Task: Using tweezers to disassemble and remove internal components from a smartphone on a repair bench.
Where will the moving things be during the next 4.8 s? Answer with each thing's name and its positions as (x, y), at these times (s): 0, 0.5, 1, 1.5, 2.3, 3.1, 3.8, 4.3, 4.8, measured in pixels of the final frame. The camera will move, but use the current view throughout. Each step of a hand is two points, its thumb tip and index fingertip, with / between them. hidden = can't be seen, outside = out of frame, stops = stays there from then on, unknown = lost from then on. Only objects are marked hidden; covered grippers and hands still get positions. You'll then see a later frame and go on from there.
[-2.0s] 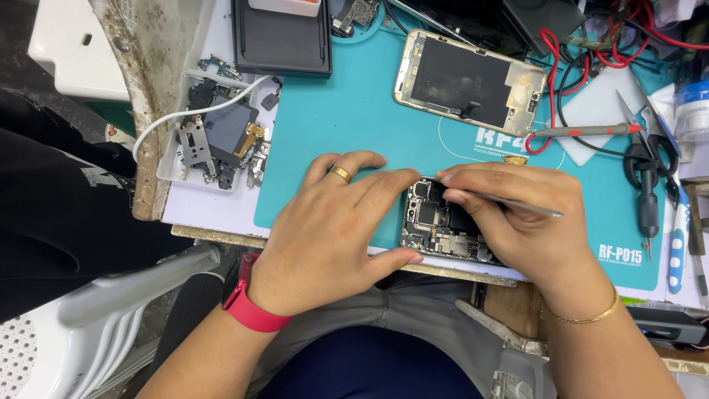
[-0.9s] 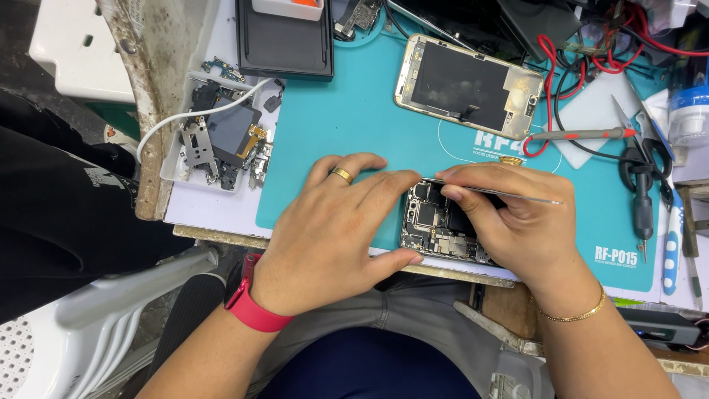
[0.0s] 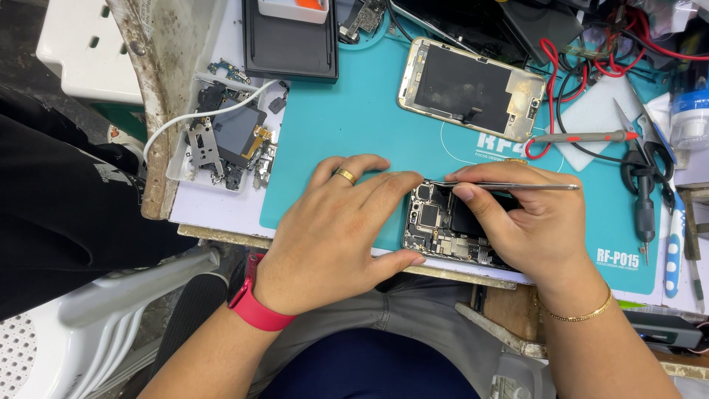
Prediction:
metal tweezers: (504, 186) (504, 179) (537, 184) (517, 249) (499, 187) stops
left hand: (423, 262)/(417, 182) (422, 263)/(417, 182) (428, 250)/(419, 179) (410, 212)/(418, 208) (426, 263)/(417, 173) stops
right hand: (458, 181)/(455, 180) (461, 177)/(455, 182) (487, 179)/(484, 180) (462, 245)/(466, 229) (453, 181)/(453, 182) stops

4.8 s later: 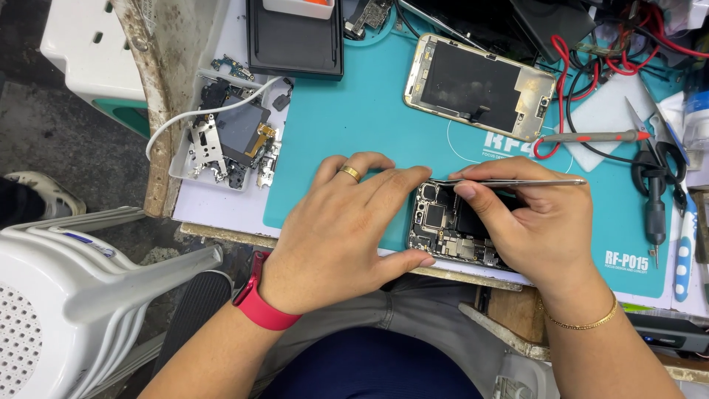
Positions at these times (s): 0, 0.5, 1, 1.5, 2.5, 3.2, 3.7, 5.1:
metal tweezers: (508, 183) (507, 180) (510, 178) (515, 169) (518, 165) (509, 176) (510, 176) (559, 200)
left hand: (434, 263)/(424, 174) (433, 262)/(424, 174) (432, 263)/(423, 175) (424, 224)/(423, 170) (394, 178)/(450, 165) (390, 181)/(450, 165) (449, 166)/(456, 172) (419, 230)/(455, 207)
right hand: (462, 180)/(462, 179) (460, 176)/(458, 181) (463, 175)/(459, 181) (468, 167)/(463, 179) (470, 166)/(470, 167) (460, 176)/(461, 179) (465, 177)/(468, 178) (514, 192)/(516, 182)

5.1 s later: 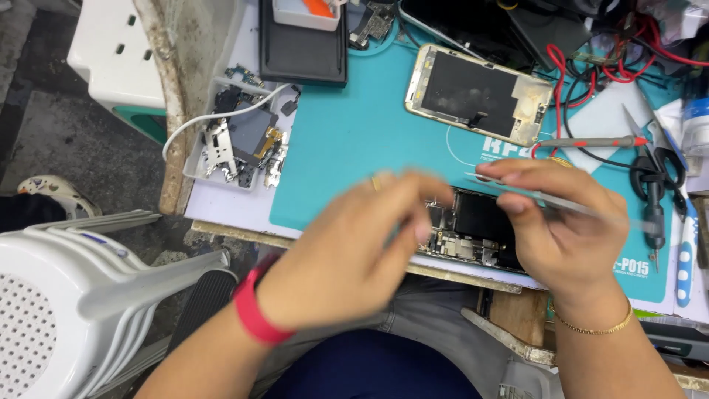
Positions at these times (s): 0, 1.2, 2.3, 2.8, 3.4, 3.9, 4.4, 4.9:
metal tweezers: (551, 201) (508, 151) (499, 183) (504, 173) stops
left hand: (416, 227)/(450, 206) (426, 269)/(421, 173) (424, 273)/(418, 179) (427, 265)/(418, 178) (422, 269)/(425, 172) (423, 267)/(425, 176) stops
right hand: (507, 193)/(510, 184) (472, 165)/(470, 160) (454, 186)/(456, 189) (463, 178)/(461, 182) (464, 178)/(462, 183) (463, 178)/(462, 182) (459, 181)/(458, 183) (462, 175)/(456, 180)

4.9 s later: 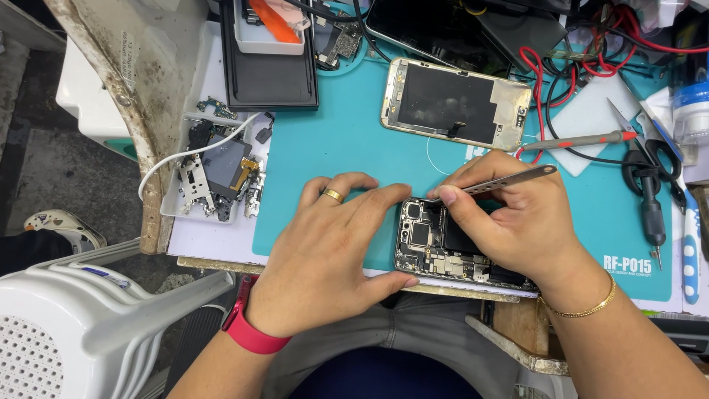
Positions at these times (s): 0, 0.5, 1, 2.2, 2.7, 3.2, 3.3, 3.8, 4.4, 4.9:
metal tweezers: (490, 185) (494, 181) (490, 198) (488, 200) (492, 194) (489, 194) (494, 193) (492, 189) (485, 198) (485, 196)

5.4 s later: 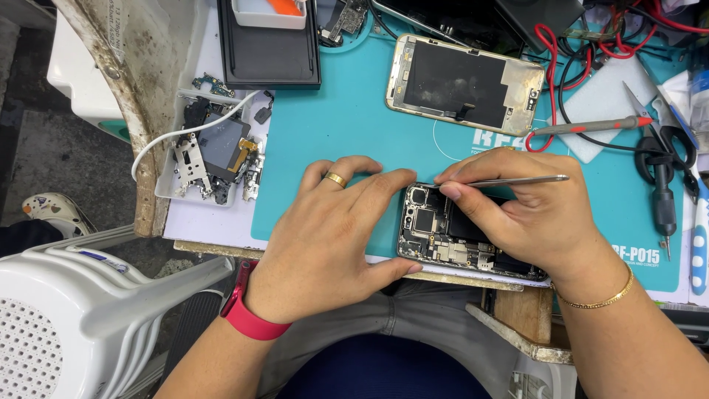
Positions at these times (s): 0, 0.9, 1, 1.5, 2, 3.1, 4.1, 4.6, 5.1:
metal tweezers: (495, 182) (496, 181) (496, 180) (531, 166) (492, 234) (503, 185) (497, 196) stops
left hand: (420, 269)/(410, 181) (420, 271)/(410, 180) (420, 271)/(410, 180) (428, 272)/(412, 180) (397, 225)/(402, 213) (384, 199)/(382, 192) (417, 228)/(395, 186) (426, 269)/(415, 166) (423, 268)/(417, 169)
right hand: (446, 186)/(448, 185) (447, 183)/(451, 187) (449, 184)/(452, 186) (474, 174)/(481, 165) (454, 247)/(445, 221) (474, 184)/(468, 175) (474, 198)/(468, 195) stops

